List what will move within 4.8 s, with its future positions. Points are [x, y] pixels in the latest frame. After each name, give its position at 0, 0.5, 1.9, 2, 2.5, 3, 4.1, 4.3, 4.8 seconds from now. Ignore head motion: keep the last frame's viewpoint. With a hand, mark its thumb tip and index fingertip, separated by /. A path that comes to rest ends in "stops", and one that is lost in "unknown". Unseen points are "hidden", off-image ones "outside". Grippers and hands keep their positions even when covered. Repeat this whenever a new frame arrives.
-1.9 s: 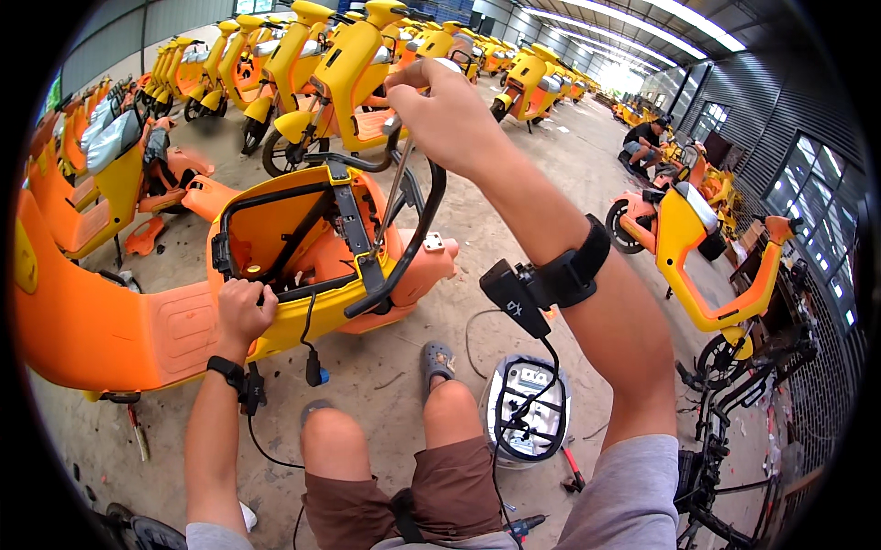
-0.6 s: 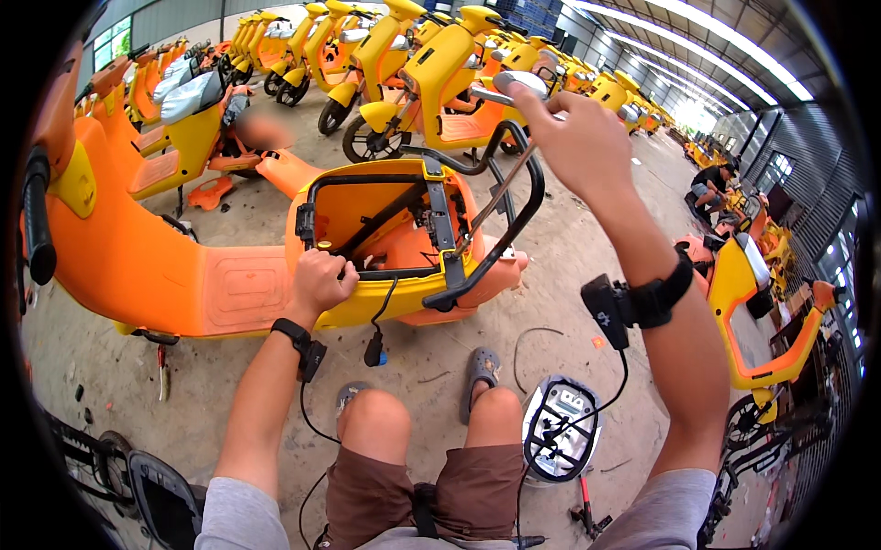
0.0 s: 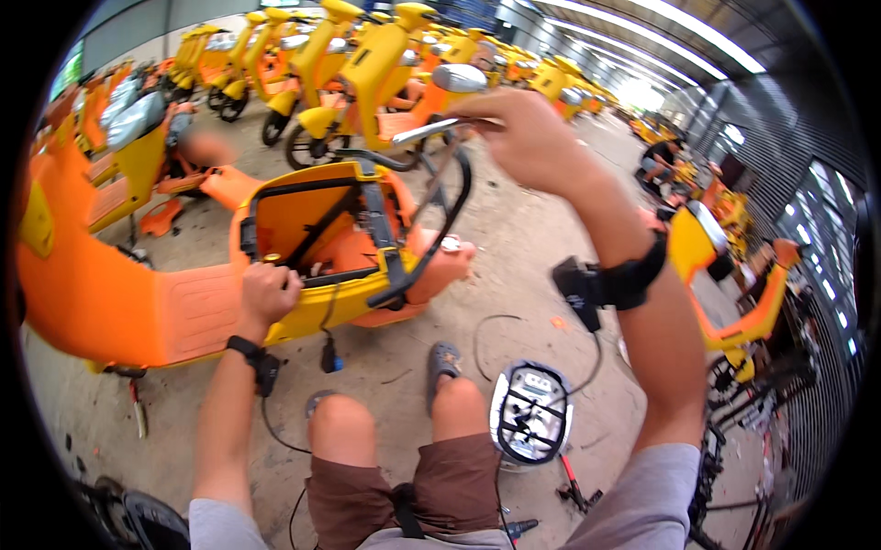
metal T-handle socket wrench: [443, 165] [437, 176] [448, 163] [447, 167] [445, 159] [459, 166] [444, 157] [441, 167] [568, 334]
right hand: [480, 125]/[453, 99] [448, 130]/[450, 130] [466, 123]/[467, 124] [460, 120]/[461, 122] [470, 124]/[451, 104] [483, 147]/[460, 98] [477, 155]/[436, 110] [451, 174]/[444, 148] [596, 334]/[588, 341]

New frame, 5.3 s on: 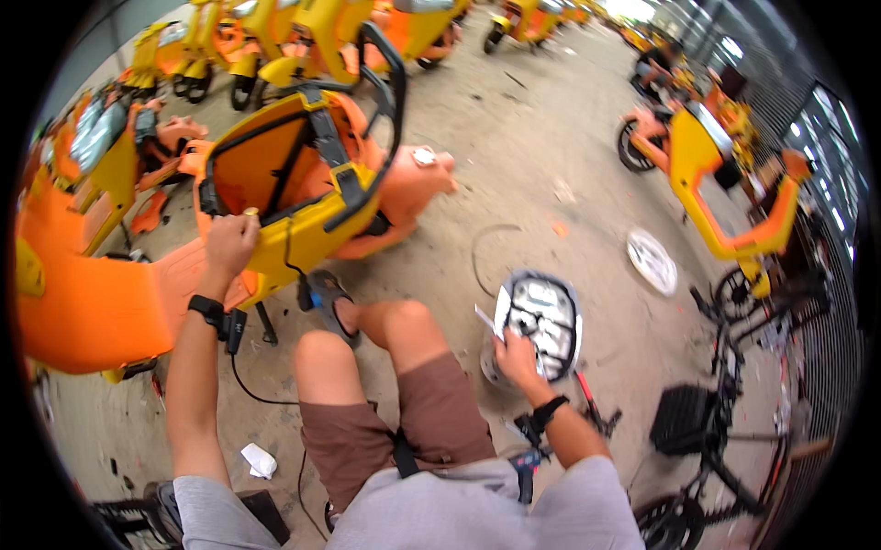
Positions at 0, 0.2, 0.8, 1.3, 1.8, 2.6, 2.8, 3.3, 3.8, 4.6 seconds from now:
metal T-handle socket wrench: [496, 330] [479, 347] [484, 333] [477, 328] [483, 323] [488, 320] stops
left hand: [254, 217]/[247, 231] [278, 212]/[277, 199] [345, 184]/[349, 171] [348, 180]/[346, 169] [350, 181]/[350, 170] [332, 171]/[325, 155] [335, 173]/[333, 159] stops
right hand: [493, 338]/[502, 343] [481, 349]/[488, 350] [483, 339]/[488, 341] [475, 334]/[483, 337] [481, 329]/[488, 333] [487, 326]/[494, 332] stops

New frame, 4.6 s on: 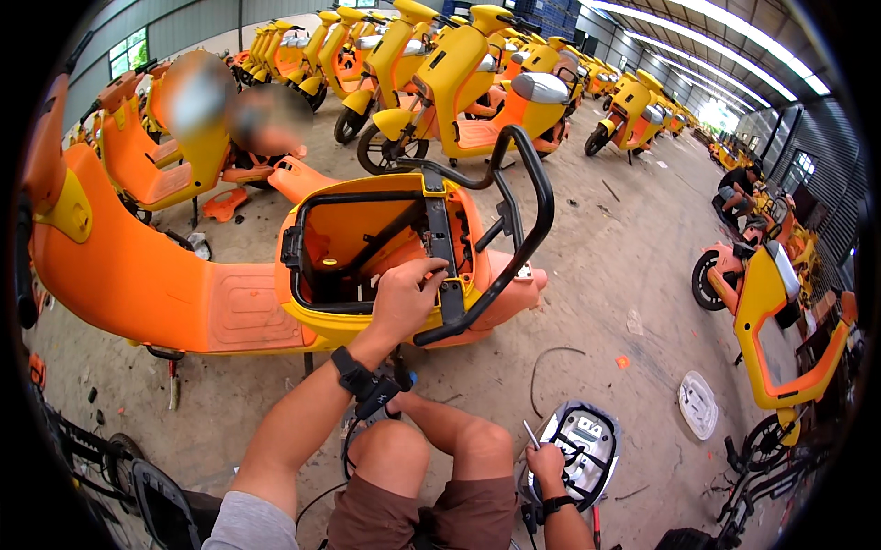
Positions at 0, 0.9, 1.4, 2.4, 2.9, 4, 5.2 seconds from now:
left hand: [444, 275]/[444, 263] [441, 262]/[438, 263] [433, 256]/[432, 253] [431, 259]/[429, 252] [440, 259]/[439, 249] [445, 261]/[445, 253] [449, 263]/[443, 255]

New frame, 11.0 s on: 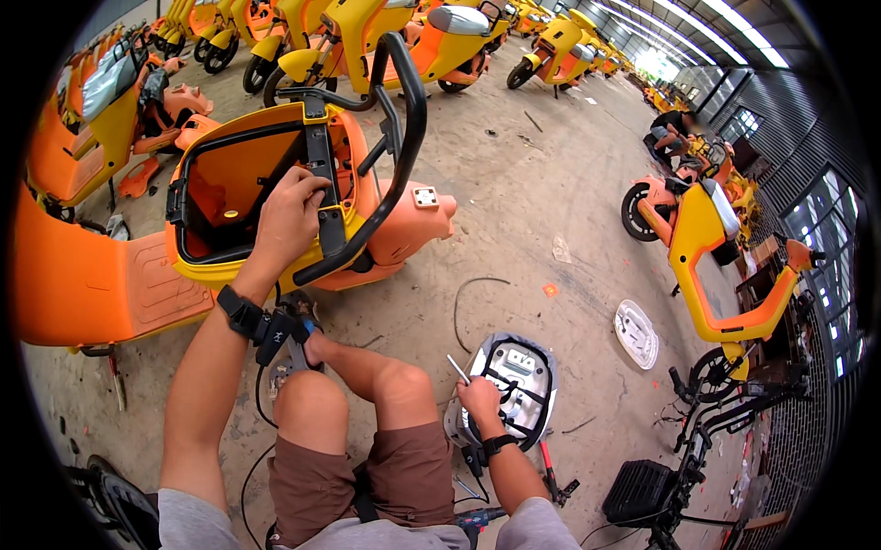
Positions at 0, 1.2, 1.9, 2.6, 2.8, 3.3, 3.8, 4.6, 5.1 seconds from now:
metal T-handle socket wrench: hidden [463, 374] [462, 374] [441, 360] [448, 365] [448, 363] [521, 353] [441, 163] [366, 122]
left hand: [320, 194]/[325, 185] [320, 193]/[322, 183] [264, 205]/[263, 202] [270, 221]/[260, 226] [271, 221]/[262, 228] [277, 220]/[264, 232] [282, 226]/[272, 238] stops

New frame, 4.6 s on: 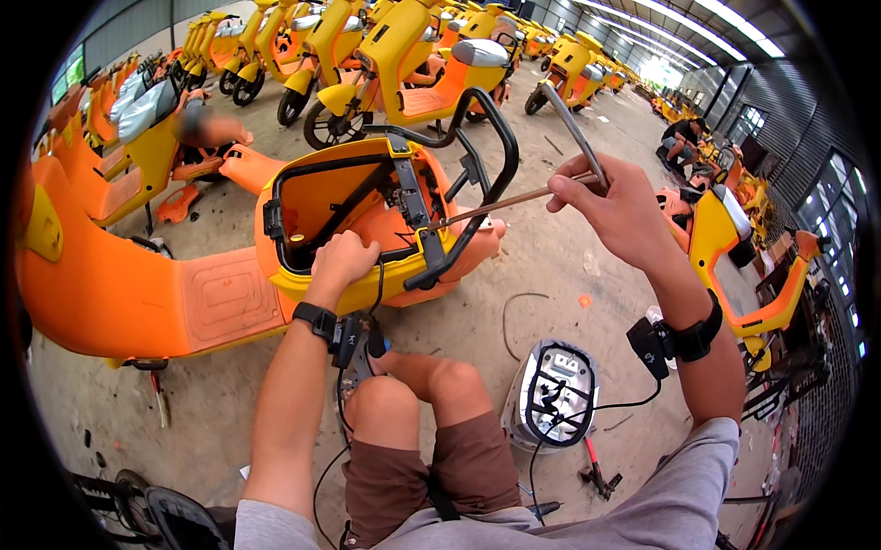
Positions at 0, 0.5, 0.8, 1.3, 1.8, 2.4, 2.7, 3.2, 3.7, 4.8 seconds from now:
metal T-handle socket wrench: [540, 192] [490, 163] [461, 164] [454, 178] [462, 98] [421, 90] [413, 85] [417, 92] [423, 92] [451, 151]
left hand: [373, 246]/[355, 256] [370, 246]/[354, 255] [374, 243]/[356, 256] [369, 244]/[352, 258] [374, 243]/[357, 258] [367, 242]/[349, 257] [369, 241]/[350, 256] [369, 243]/[352, 258] [356, 226]/[349, 230] [467, 100]/[404, 118]
right hand: [555, 183]/[559, 183] [489, 130]/[504, 115] [470, 94]/[466, 75] [472, 91]/[467, 88] [465, 90]/[459, 91] [402, 106]/[411, 77] [395, 70]/[417, 103] [423, 71]/[438, 102] [413, 73]/[425, 101] [455, 86]/[472, 97]

